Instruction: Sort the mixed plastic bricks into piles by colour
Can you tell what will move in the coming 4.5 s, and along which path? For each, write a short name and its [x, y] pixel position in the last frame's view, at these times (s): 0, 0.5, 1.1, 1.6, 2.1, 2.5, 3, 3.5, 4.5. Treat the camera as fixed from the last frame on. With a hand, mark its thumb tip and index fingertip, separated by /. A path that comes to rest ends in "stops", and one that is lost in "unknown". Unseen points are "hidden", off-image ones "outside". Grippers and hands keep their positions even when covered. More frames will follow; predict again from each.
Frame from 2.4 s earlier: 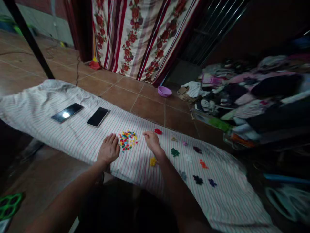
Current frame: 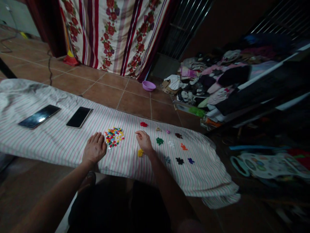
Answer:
small white plastic brick: [136, 133] [169, 140] [173, 141] [173, 141] hidden hidden hidden hidden hidden
right hand: [138, 136]/[134, 134] [171, 143]/[167, 140] [176, 146]/[172, 142] [176, 145]/[173, 141] [161, 140]/[157, 137] [139, 139]/[134, 137] [114, 137]/[110, 137] [114, 136]/[112, 136] [124, 133]/[122, 136]

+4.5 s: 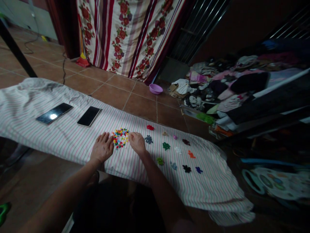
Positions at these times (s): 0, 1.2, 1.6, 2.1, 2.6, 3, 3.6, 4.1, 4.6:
small beige plastic brick: [128, 134] [153, 127] [154, 127] [155, 126] hidden hidden hidden hidden hidden
right hand: [131, 135]/[129, 138] [155, 127]/[152, 127] [155, 129]/[152, 126] [155, 129]/[152, 126] [133, 132]/[128, 131] [117, 138]/[112, 137] [116, 139]/[112, 139] [116, 139]/[113, 139] [122, 136]/[120, 138]

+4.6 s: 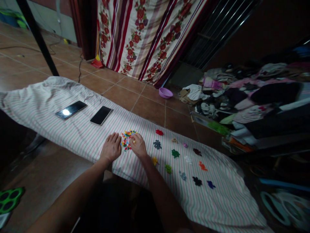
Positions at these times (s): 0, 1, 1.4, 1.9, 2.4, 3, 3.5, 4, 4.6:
pile of mixed-colour plastic bricks: [128, 139] [128, 139] [128, 139] [128, 139] [128, 139] [133, 139] [135, 142] [136, 145] [137, 144]
small red plastic brick: [130, 137] [156, 134] [166, 135] hidden hidden hidden hidden hidden hidden
left hand: [120, 145]/[121, 137] [120, 145]/[121, 137] [120, 145]/[121, 137] [120, 145]/[121, 137] [120, 144]/[121, 137] [135, 141]/[133, 128] [136, 145]/[138, 139] [138, 148]/[141, 141] [137, 148]/[141, 142]
right hand: [131, 139]/[129, 140] [157, 135]/[155, 135] [167, 135]/[166, 135] [167, 134]/[164, 133] [141, 147]/[139, 143] [141, 146]/[141, 140] stops

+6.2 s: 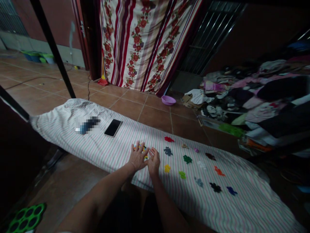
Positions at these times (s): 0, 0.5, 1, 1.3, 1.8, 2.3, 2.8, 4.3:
left hand: [150, 161]/[149, 149] [149, 157]/[148, 146] [145, 155]/[148, 152] [141, 162]/[136, 149] [142, 161]/[143, 150] [140, 161]/[142, 151] [142, 156]/[143, 148] [135, 160]/[137, 150]

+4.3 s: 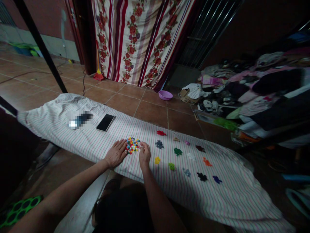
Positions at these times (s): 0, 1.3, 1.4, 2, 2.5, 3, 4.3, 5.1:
left hand: [126, 153]/[128, 144] [129, 154]/[132, 146] [129, 154]/[132, 145] [128, 155]/[132, 145] [130, 156]/[133, 144] [130, 157]/[134, 145] [122, 145]/[125, 142] [120, 144]/[120, 137]

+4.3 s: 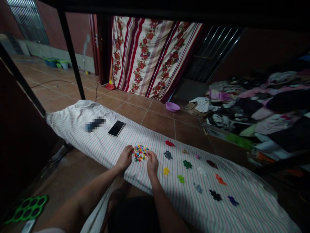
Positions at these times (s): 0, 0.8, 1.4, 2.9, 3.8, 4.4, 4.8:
small yellow plastic brick: hidden hidden hidden [142, 158] [143, 157] [156, 166] [168, 173]
left hand: [131, 151]/[135, 149] [130, 151]/[130, 143] [130, 151]/[130, 144] stops
right hand: [149, 155]/[147, 153] [151, 156]/[148, 153] [149, 156]/[147, 152] [145, 162]/[141, 158] [143, 158]/[143, 158] [157, 169]/[155, 167] [169, 177]/[166, 173]

